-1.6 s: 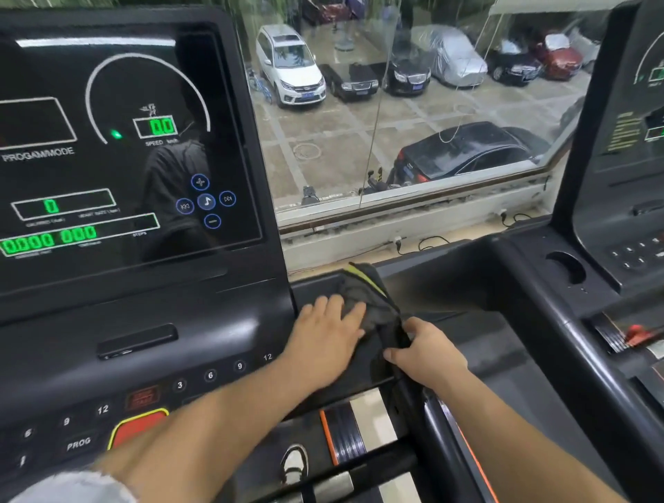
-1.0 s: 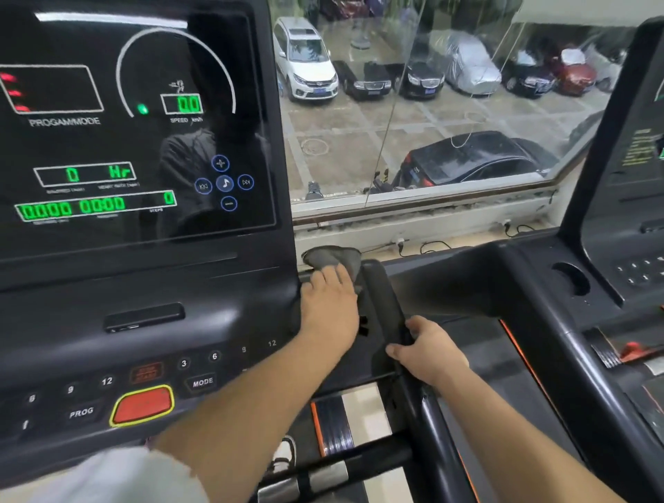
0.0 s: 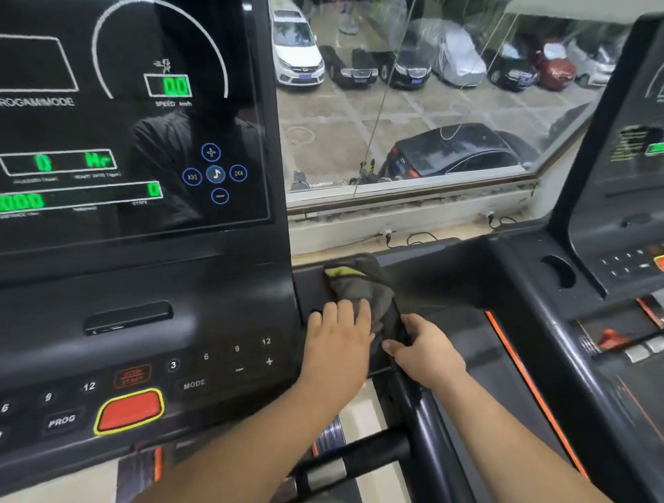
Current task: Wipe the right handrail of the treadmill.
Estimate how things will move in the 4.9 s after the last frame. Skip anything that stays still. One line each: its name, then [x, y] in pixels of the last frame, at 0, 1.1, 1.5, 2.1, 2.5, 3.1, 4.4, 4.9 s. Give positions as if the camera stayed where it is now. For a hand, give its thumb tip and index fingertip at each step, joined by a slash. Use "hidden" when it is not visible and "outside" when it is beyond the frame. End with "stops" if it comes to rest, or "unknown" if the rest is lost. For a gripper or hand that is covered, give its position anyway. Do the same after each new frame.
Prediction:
gray cloth with green patches: [361, 291] [433, 362] [446, 406] [452, 384] [442, 356] [449, 440] [443, 379] outside
left hand: [370, 338]/[359, 304] [423, 362]/[424, 344] [445, 409]/[444, 387] [447, 420]/[441, 398] [440, 390]/[427, 374] [466, 397]/[456, 396] [450, 424]/[428, 402] outside
right hand: [385, 341]/[395, 318] [431, 471]/[454, 456] [439, 494]/[466, 497] [439, 491]/[460, 481] [440, 493]/[458, 486] [439, 490]/[462, 472] [441, 495]/[466, 478] outside

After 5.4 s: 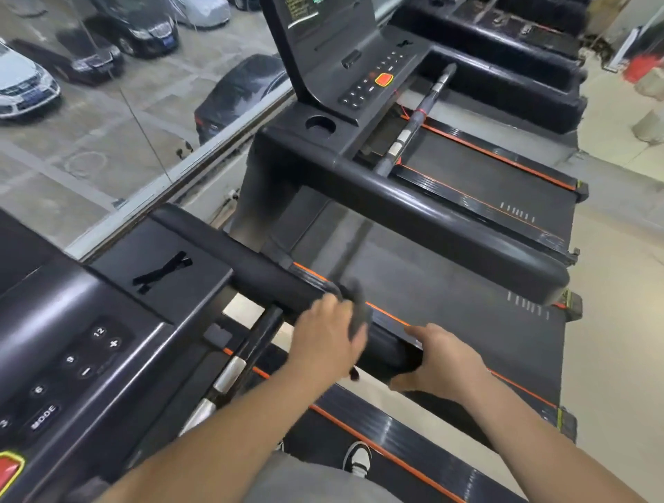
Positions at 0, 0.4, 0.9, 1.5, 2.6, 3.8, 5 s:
gray cloth with green patches: [355, 310] [333, 286] [389, 327] [430, 372] [322, 295] [293, 280] [379, 345]
left hand: [362, 328]/[344, 319] [352, 310]/[334, 310] [407, 348]/[388, 348] [434, 357]/[421, 359] [387, 319]/[367, 321] [336, 299]/[328, 295] [379, 345]/[361, 318]
right hand: [389, 381]/[403, 331] [418, 403]/[419, 352] [464, 432]/[473, 398] [466, 410]/[480, 396] [433, 353]/[416, 342] [359, 364]/[375, 336] [382, 374]/[398, 353]

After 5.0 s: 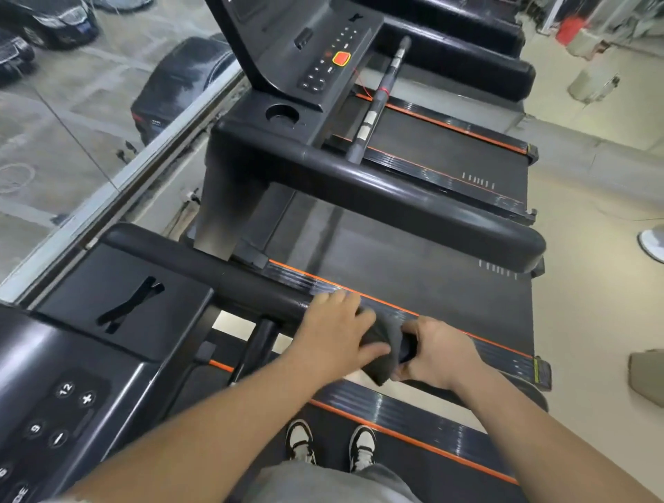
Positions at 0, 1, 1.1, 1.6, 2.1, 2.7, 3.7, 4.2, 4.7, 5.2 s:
gray cloth with green patches: [382, 342] [444, 362] [447, 347] [465, 369] [514, 401] [497, 387] [539, 406] [497, 388] [499, 384] [524, 394]
left hand: [382, 344]/[359, 317] [452, 335]/[420, 341] [470, 362]/[448, 360] [495, 349]/[466, 363] [531, 356]/[494, 367] [547, 418]/[536, 400] [511, 427]/[520, 414] [468, 416]/[480, 406] [475, 434]/[487, 439] [450, 447]/[468, 453]
right hand: [390, 372]/[401, 346] [506, 422]/[485, 372] [523, 434]/[497, 380] [529, 432]/[511, 383] [536, 431]/[519, 397] [594, 383]/[557, 373] [571, 402]/[532, 397] [507, 356]/[502, 375] [501, 418]/[517, 378] [534, 369]/[516, 385]

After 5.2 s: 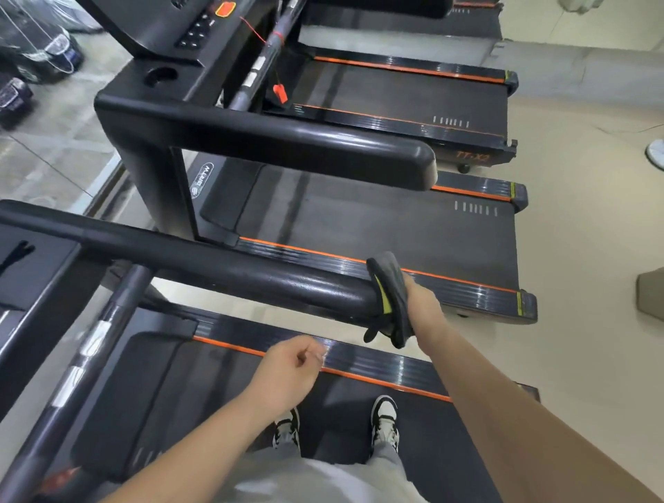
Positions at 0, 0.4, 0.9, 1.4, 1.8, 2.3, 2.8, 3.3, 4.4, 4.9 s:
gray cloth with green patches: [390, 299] [363, 291] [211, 270] [140, 249] [268, 279] [384, 354] [275, 365] [210, 294] [452, 354] [411, 290]
left hand: [316, 355]/[325, 356] [296, 360]/[307, 364] [193, 343]/[200, 338] [130, 329]/[138, 319] [247, 316]/[257, 314] [330, 334]/[332, 328] [267, 318]/[281, 330] [218, 288]/[207, 291] [453, 351]/[442, 338] [407, 315]/[397, 291]
right hand: [397, 273]/[383, 291] [344, 308]/[383, 283] [206, 281]/[226, 239] [137, 258]/[149, 221] [268, 295]/[284, 254] [392, 312]/[399, 326] [274, 326]/[290, 345] [269, 294]/[265, 307] [470, 261]/[456, 250] [444, 284]/[433, 283]

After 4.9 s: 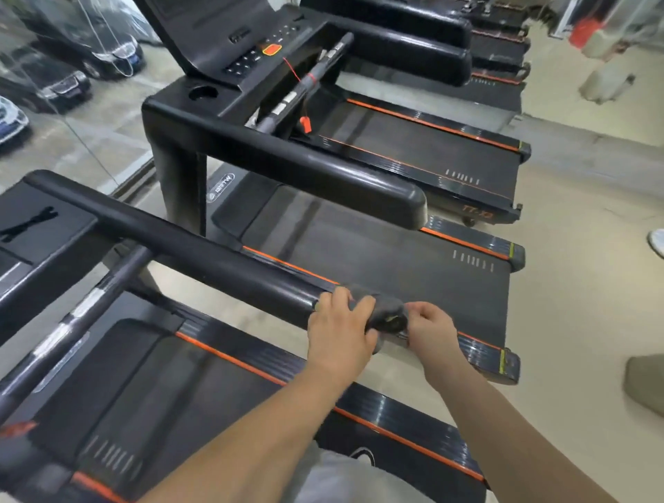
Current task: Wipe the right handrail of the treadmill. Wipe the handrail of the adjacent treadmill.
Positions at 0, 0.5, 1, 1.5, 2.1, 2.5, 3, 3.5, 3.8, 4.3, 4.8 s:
gray cloth with green patches: [378, 312] [405, 397] [571, 379] [543, 268] [442, 167] [436, 114] [409, 76] [316, 50] [279, 67] [203, 66] [207, 89]
left hand: [370, 335]/[365, 311] [416, 363]/[406, 363] [584, 372]/[564, 344] [543, 258]/[535, 250] [431, 159]/[428, 163] [433, 113]/[419, 92] [403, 46]/[400, 53] [302, 26]/[301, 49] [258, 54]/[260, 61] [190, 50]/[178, 56] [213, 89]/[206, 91]
right hand: [409, 312]/[398, 310] [462, 319]/[456, 319] [553, 328]/[534, 338] [562, 229]/[536, 239] [448, 134]/[440, 138] [430, 81]/[421, 90] [387, 41]/[383, 64] [304, 30]/[295, 32] [268, 51]/[246, 49] [239, 71]/[195, 64] [239, 77]/[191, 67]

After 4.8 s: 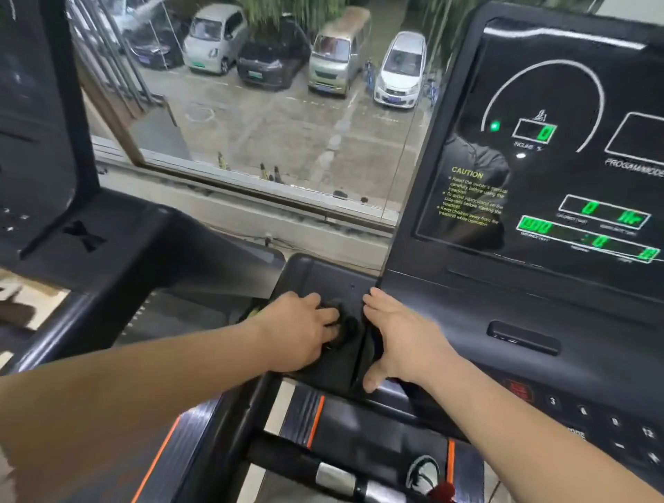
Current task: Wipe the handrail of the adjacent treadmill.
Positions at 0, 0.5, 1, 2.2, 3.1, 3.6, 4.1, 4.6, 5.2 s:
gray cloth with green patches: [334, 328] [345, 355] [321, 346] [351, 355] [364, 280] [369, 269] [368, 308] [334, 362] [360, 314]
left hand: [328, 342]/[339, 324] [359, 317]/[357, 331] [314, 344]/[323, 332] [345, 338]/[337, 332] [364, 284]/[367, 267] [360, 281]/[363, 269] [359, 308]/[356, 297] [336, 352]/[329, 340] [354, 331]/[351, 325]
right hand: [359, 386]/[361, 293] [357, 386]/[371, 306] [354, 388]/[367, 288] [355, 388]/[369, 289] [354, 387]/[380, 274] [356, 380]/[385, 278] stops

